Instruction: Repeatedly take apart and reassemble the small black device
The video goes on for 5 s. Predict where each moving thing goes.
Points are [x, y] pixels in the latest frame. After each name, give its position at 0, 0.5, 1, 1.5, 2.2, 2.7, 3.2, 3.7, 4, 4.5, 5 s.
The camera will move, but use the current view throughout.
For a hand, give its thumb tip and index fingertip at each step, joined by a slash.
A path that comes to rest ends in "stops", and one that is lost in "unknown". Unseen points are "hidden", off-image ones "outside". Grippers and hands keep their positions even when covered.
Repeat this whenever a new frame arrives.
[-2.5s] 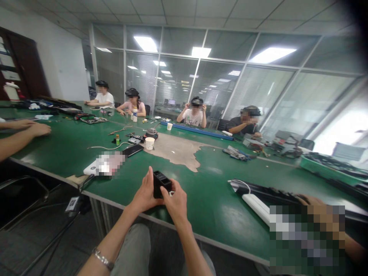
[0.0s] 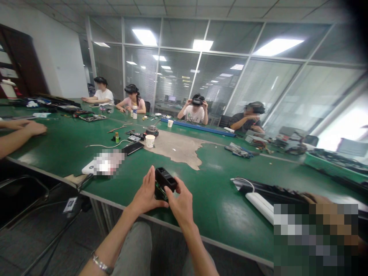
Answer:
black plastic device casing: [166, 179] [163, 189] [164, 187] [176, 179] [177, 181] [176, 178] [163, 181] [160, 185] [159, 186] [176, 184] [175, 185]
left hand: [168, 205]/[154, 168] [164, 203]/[163, 175] [165, 203]/[153, 168] [168, 202]/[151, 167] [171, 197]/[154, 168] [168, 199]/[151, 169] [148, 187]/[140, 169] [151, 190]/[148, 170] [150, 190]/[148, 170] [158, 200]/[150, 169] [162, 203]/[155, 175]
right hand: [169, 187]/[174, 177] [165, 197]/[170, 182] [165, 193]/[168, 182] [179, 183]/[183, 176] [181, 187]/[188, 178] [180, 186]/[184, 180] [167, 186]/[171, 179] [163, 192]/[167, 181] [159, 191]/[165, 185] [177, 187]/[182, 184] [176, 191]/[181, 183]

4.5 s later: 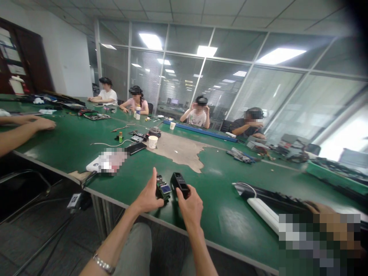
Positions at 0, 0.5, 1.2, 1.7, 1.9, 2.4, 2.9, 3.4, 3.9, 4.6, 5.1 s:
black plastic device casing: [179, 185] [179, 186] [167, 180] [163, 185] [167, 180] [182, 186] [182, 181] [167, 181] [165, 185] [188, 188] [191, 191]
left hand: [161, 200]/[154, 169] [166, 203]/[159, 175] [165, 202]/[158, 176] [161, 200]/[155, 175] [165, 202]/[156, 175] [168, 203]/[158, 176] [168, 203]/[161, 176] [164, 200]/[157, 174] [161, 198]/[156, 172] [169, 203]/[159, 175] [170, 204]/[164, 176]
right hand: [181, 189]/[186, 185] [179, 192]/[185, 185] [168, 187]/[172, 179] [163, 192]/[170, 183] [168, 184]/[172, 177] [182, 191]/[192, 183] [183, 187]/[188, 182] [167, 186]/[173, 181] [165, 191]/[173, 184] [190, 194]/[196, 189] [191, 195]/[200, 190]

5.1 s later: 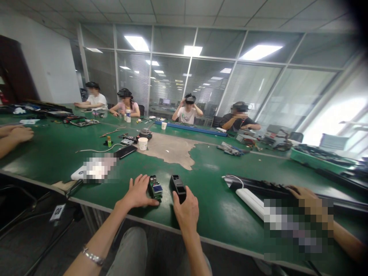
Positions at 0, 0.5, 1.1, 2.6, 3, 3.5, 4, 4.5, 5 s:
black plastic device casing: [178, 188] [164, 179] [155, 183] [177, 186] [176, 187] [159, 180] [154, 182] [154, 185] [171, 179]
left hand: [158, 204]/[151, 176] [160, 202]/[153, 176] [154, 198]/[150, 176] [160, 202]/[154, 176] [159, 201]/[155, 176] [157, 200]/[150, 171] [153, 202]/[145, 168] [151, 201]/[149, 172] [157, 203]/[153, 175]
right hand: [177, 193]/[187, 186] [166, 185]/[173, 179] [156, 188]/[162, 183] [175, 191]/[185, 184] [175, 192]/[184, 184] [159, 184]/[167, 175] [154, 188]/[161, 178] [153, 192]/[159, 188] [170, 183]/[176, 179]

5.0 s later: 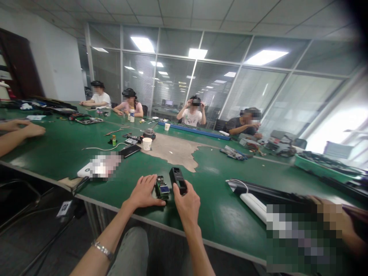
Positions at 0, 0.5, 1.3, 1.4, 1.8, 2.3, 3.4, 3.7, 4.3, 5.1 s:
black plastic device casing: [178, 180] [181, 188] [170, 180] [167, 182] [163, 182] [162, 183] [181, 184] [183, 191] [183, 190] [162, 184]
left hand: [163, 204]/[158, 176] [164, 203]/[160, 176] [164, 201]/[160, 177] [164, 200]/[160, 177] [159, 200]/[156, 171] [159, 201]/[155, 169] [165, 203]/[161, 176] [166, 203]/[162, 176] [165, 199]/[160, 177] [158, 197]/[158, 175]
right hand: [177, 185]/[183, 181] [178, 193]/[191, 186] [171, 185]/[175, 181] [168, 185]/[172, 181] [162, 188]/[170, 184] [161, 189]/[169, 178] [179, 188]/[187, 186] [181, 196]/[191, 193] [181, 193]/[190, 189] [161, 188]/[168, 183]

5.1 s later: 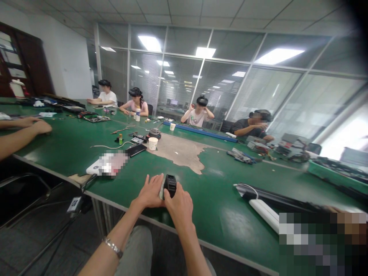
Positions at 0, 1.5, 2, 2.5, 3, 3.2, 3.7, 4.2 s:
black plastic device casing: [170, 186] [189, 191] [179, 181] [171, 184] [171, 187] [173, 184] [188, 190] [188, 190]
right hand: [168, 190]/[176, 185] [187, 196]/[198, 190] [178, 186]/[186, 180] [169, 188]/[177, 182] [168, 193]/[176, 189] [172, 188]/[179, 184] [186, 194]/[195, 193] [186, 195]/[193, 191]

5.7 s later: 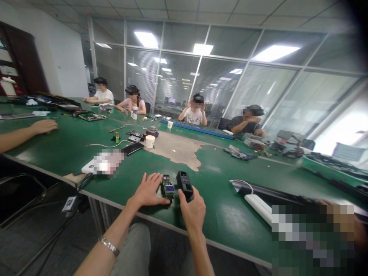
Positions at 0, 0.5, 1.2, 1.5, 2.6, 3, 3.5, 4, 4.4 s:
black plastic device casing: [185, 185] [185, 189] [174, 181] [170, 181] [183, 182] [185, 189] [183, 189] [174, 183] [169, 185]
right hand: [183, 190]/[190, 186] [183, 194]/[192, 190] [174, 187]/[180, 184] [168, 187]/[176, 183] [183, 190]/[189, 185] [183, 195]/[190, 191] [183, 196]/[190, 191] [174, 189]/[179, 185] [168, 192]/[174, 188]

